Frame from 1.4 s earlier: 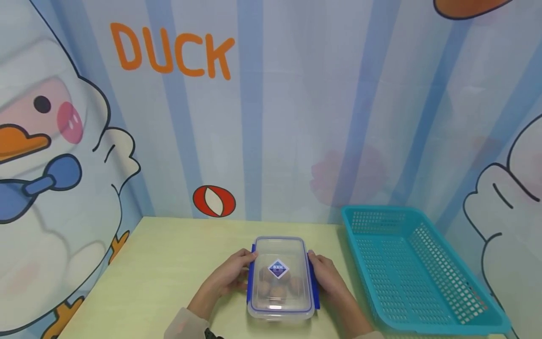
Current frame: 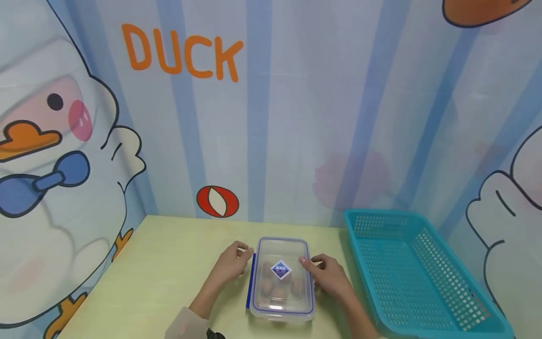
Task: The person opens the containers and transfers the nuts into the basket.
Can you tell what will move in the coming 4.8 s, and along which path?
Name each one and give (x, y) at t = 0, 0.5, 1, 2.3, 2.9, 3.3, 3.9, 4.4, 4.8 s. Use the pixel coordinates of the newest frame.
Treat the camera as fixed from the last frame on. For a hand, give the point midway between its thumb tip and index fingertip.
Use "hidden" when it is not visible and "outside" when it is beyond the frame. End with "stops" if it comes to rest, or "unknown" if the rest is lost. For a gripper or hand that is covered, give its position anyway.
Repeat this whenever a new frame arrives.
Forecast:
clear lid with blue seal: (282, 276) (282, 276) (282, 274) (241, 205) (213, 216) (195, 242) (176, 273) (178, 282) (179, 282)
left hand: (253, 244) (260, 254) (261, 252) (211, 194) (185, 197) (175, 225) (162, 250) (167, 261) (166, 263)
right hand: (303, 252) (303, 260) (304, 259) (271, 210) (250, 217) (230, 237) (210, 262) (213, 271) (216, 280)

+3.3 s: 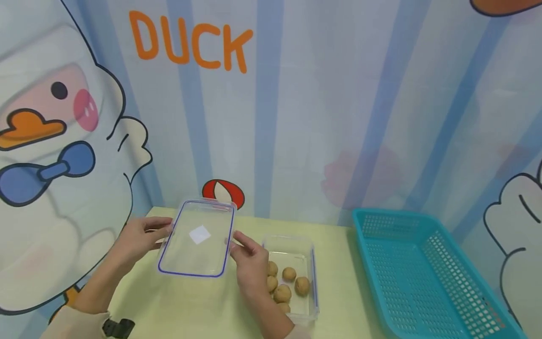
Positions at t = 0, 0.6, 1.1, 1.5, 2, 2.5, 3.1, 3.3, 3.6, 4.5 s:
clear lid with blue seal: (199, 237) (180, 267) (182, 276) stops
left hand: (180, 220) (166, 244) (171, 255) (170, 256) (170, 257) (180, 244) (241, 220) (253, 220) (264, 230) (266, 239)
right hand: (235, 233) (214, 258) (216, 266) (219, 276) (219, 274) (215, 268) (261, 247) (267, 245) (269, 253) (270, 261)

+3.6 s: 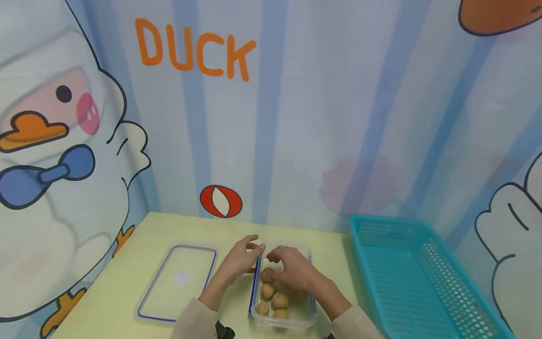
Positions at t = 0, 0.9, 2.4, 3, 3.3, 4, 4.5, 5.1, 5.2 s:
walnut: (268, 275) (269, 277) (360, 242) (379, 255) (379, 271) (378, 278) stops
right hand: (267, 259) (268, 267) (349, 238) (368, 248) (368, 263) (366, 270) (366, 256) (307, 252) (298, 254)

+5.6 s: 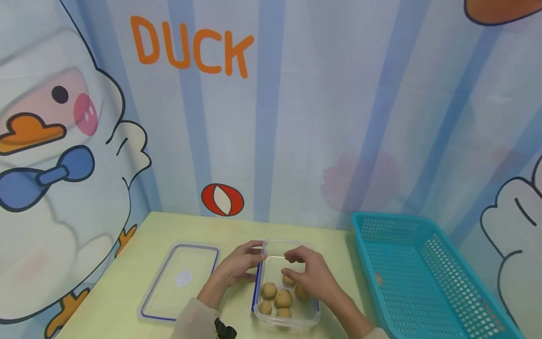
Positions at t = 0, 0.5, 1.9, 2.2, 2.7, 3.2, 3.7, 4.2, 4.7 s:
walnut: (288, 280) (288, 278) (317, 258) (355, 247) (380, 249) (379, 254) (377, 258) (373, 251) (369, 245)
right hand: (281, 256) (281, 263) (308, 250) (343, 240) (367, 240) (366, 246) (363, 251) (361, 246) (312, 250)

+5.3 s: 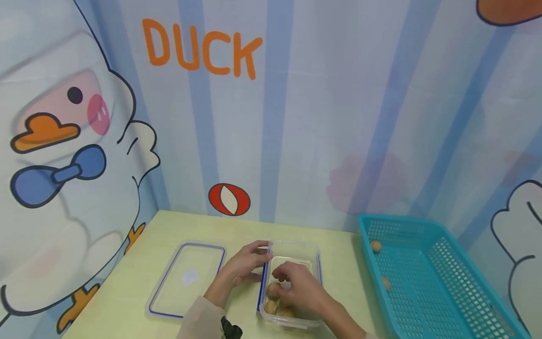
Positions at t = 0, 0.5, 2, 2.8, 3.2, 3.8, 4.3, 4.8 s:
walnut: (274, 291) (273, 290) (378, 235) (378, 259) stops
right hand: (271, 275) (271, 281) (368, 228) (364, 226) (329, 222) (285, 269) (282, 285) (282, 283)

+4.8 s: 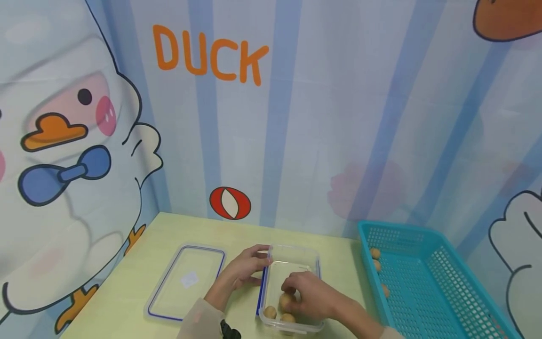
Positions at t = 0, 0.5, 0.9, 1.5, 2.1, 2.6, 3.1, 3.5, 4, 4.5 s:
walnut: (287, 301) (314, 257) (358, 234) (381, 251) (381, 261) (382, 276) stops
right hand: (282, 287) (308, 251) (349, 229) (371, 244) (369, 248) (346, 230) (308, 252) (300, 273) (302, 283) (307, 283)

